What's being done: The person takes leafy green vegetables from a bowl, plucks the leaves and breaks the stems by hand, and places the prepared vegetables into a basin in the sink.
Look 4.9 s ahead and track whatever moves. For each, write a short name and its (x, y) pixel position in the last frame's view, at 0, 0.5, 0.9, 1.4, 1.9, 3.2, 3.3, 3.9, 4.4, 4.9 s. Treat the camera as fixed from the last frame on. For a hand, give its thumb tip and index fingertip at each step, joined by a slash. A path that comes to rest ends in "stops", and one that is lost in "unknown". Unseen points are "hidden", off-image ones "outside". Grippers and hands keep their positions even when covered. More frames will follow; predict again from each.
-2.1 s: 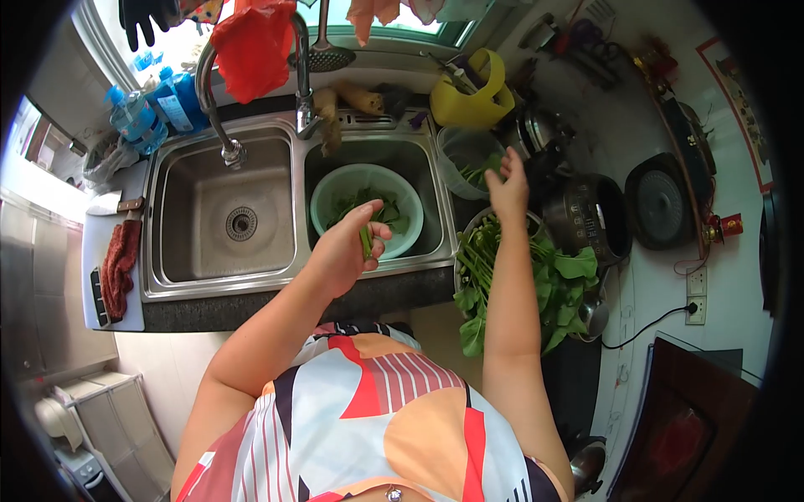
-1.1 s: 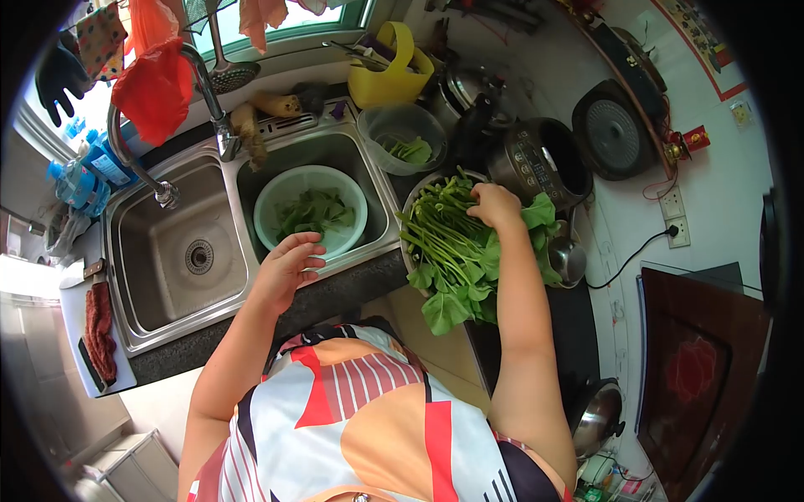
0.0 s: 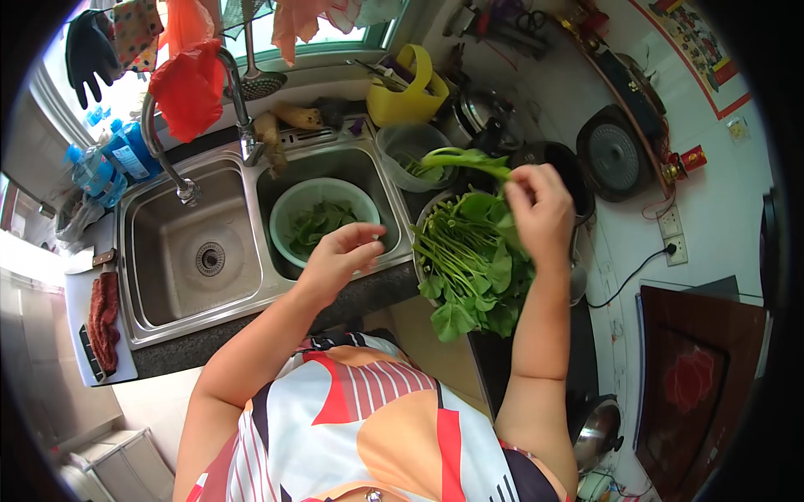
leafy green stalk: (477, 163) (318, 211) (309, 227) (307, 198) (254, 206) (243, 193) (250, 194) (251, 194) (256, 194) (273, 192)
left hand: (377, 244)/(382, 231) (283, 196)/(302, 184) (289, 197)/(307, 195) (292, 174)/(302, 172) (234, 181)/(248, 180) (244, 177)/(247, 174) (253, 180)/(255, 177) (235, 163)/(235, 167) (250, 177)/(257, 177) (262, 175)/(264, 173)
right hand: (513, 187)/(517, 182) (352, 238)/(357, 226) (306, 206)/(306, 196) (311, 173)/(312, 177) (278, 189)/(274, 177) (274, 181)/(272, 181) (261, 188)/(263, 185) (273, 204)/(275, 199) (268, 197)/(260, 201) (313, 169)/(311, 180)

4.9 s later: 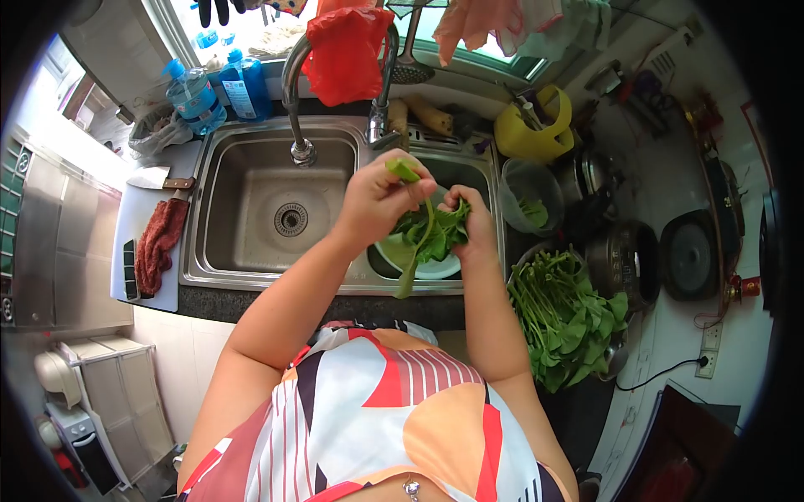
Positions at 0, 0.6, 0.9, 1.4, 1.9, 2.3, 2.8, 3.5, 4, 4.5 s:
leafy green stalk: (421, 198) (413, 196) (392, 161) (404, 194) (421, 216) (540, 209) hidden hidden hidden hidden
leafy green stalk: hidden hidden hidden hidden hidden hidden (572, 283) (640, 278) (641, 268) (606, 246)
left hand: (428, 183)/(427, 180) (426, 191)/(417, 195) (409, 167)/(411, 171) (411, 202)/(412, 202) (420, 235)/(416, 198) (431, 245)/(432, 228) (435, 258)/(439, 249) (446, 265)/(452, 255) (454, 246)/(462, 236) (483, 210)/(493, 195)
right hand: (459, 187)/(455, 197) (425, 204)/(429, 206) (475, 198)/(469, 202) (480, 184)/(473, 185) (433, 215)/(425, 211) (549, 194)/(557, 191) (564, 279)/(568, 268) (670, 278)/(671, 271) (691, 287)/(691, 278) (654, 230)/(654, 222)

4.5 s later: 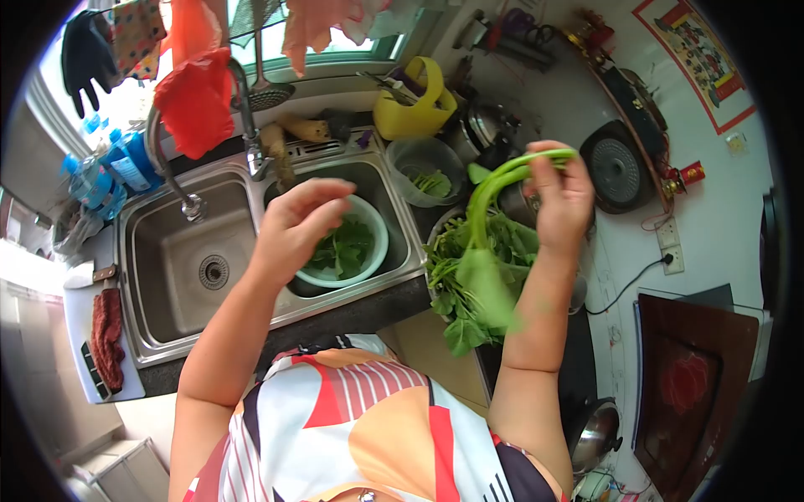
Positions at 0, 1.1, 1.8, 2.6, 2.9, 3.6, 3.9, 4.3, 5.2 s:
leafy green stalk: (490, 195) (275, 258) (275, 242) (276, 240) (270, 240) (231, 194) (280, 225) (267, 229) hidden
left hand: (342, 209)/(350, 190) (241, 203)/(256, 202) (269, 208)/(272, 208) (248, 204)/(250, 207) (249, 201)/(252, 205) (240, 193)/(241, 186) (280, 208)/(287, 217) (275, 213)/(282, 216) (327, 254)/(328, 236)
right hand: (540, 159)/(538, 150) (472, 227)/(470, 208) (271, 250)/(280, 238) (338, 187)/(331, 189) (291, 241)/(290, 230) (369, 203)/(365, 207) (489, 162)/(476, 166) (376, 186)/(371, 187) (497, 232)/(499, 223)

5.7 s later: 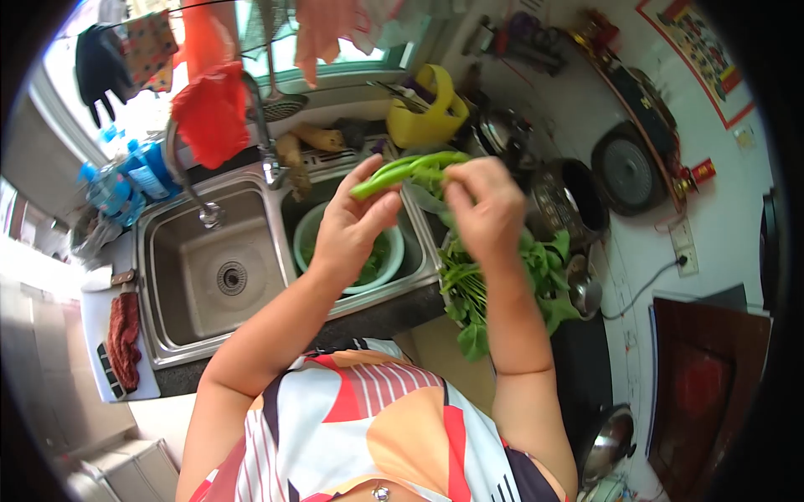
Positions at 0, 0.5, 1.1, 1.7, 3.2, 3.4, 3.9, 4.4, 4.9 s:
leafy green stalk: (415, 169) (281, 219) (297, 227) (293, 230) (286, 234) (293, 233) (297, 229) (292, 210) (299, 212)
left hand: (382, 197)/(378, 168) (274, 173)/(287, 169) (303, 170)/(309, 177) (293, 175)/(297, 182) (284, 201)/(278, 187) (286, 202)/(275, 192) (276, 195)/(278, 189) (268, 188)/(273, 179) (254, 184)/(265, 178)
right hand: (453, 185)/(453, 176) (296, 191)/(291, 184) (331, 177)/(323, 196) (321, 191)/(309, 201) (284, 215)/(286, 207) (291, 211)/(295, 202) (312, 189)/(306, 196) (300, 214)/(302, 206) (318, 207)/(316, 207)

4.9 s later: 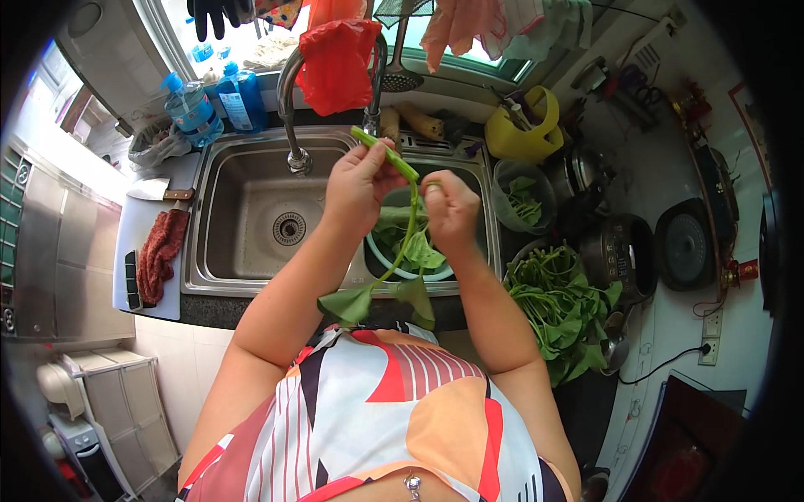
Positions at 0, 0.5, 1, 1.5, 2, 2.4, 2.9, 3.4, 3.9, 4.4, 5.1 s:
leafy green stalk: (411, 186) (416, 184) (480, 276) (520, 287) (513, 255) (515, 240) (499, 225) (503, 207) (522, 200) stops
thick green stem piece: hidden hidden (455, 158) (540, 205) hidden hidden hidden hidden hidden hidden hidden
leafy green stalk: hidden hidden hidden hidden hidden hidden hidden hidden hidden (596, 289) (460, 211)
left hand: (376, 143)/(387, 142) (391, 148)/(405, 149) (454, 152)/(466, 155) (546, 211)/(538, 204) (490, 194)/(493, 204) (483, 235)/(482, 229) (488, 249)/(481, 252) (418, 184)/(421, 186) (397, 206)/(394, 201) (447, 233)/(451, 231) (460, 201)/(463, 205)
right hand: (432, 187)/(429, 187) (424, 195)/(413, 197) (513, 224)/(507, 230) (570, 266)/(563, 264) (574, 225)/(563, 224) (557, 196)/(546, 203) (540, 183)/(527, 182) (528, 190)/(521, 188) (522, 233)/(519, 224) (594, 283)/(598, 273) (470, 224)/(474, 203)

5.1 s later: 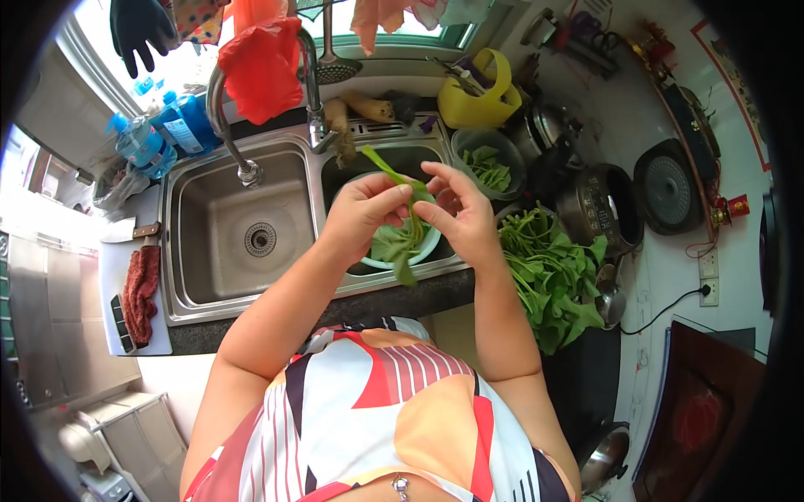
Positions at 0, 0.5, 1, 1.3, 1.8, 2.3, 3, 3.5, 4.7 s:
leafy green stalk: (408, 195) (373, 199) (361, 203) (359, 201) (358, 194) (361, 188) (358, 192) (327, 181) (402, 191)
left hand: (406, 185)/(411, 188) (369, 177)/(370, 180) (346, 169)/(354, 175) (352, 172)/(357, 175) (348, 172)/(361, 164) (363, 192)/(363, 180) (356, 178)/(354, 170) (341, 184)/(340, 178) (430, 212)/(432, 195)
right hand: (421, 207)/(422, 183) (383, 193)/(383, 185) (397, 171)/(394, 174) (369, 200)/(369, 197) (375, 207)/(363, 206) (367, 207)/(362, 210) (369, 199)/(358, 207) (409, 182)/(406, 183) (537, 178)/(535, 166)

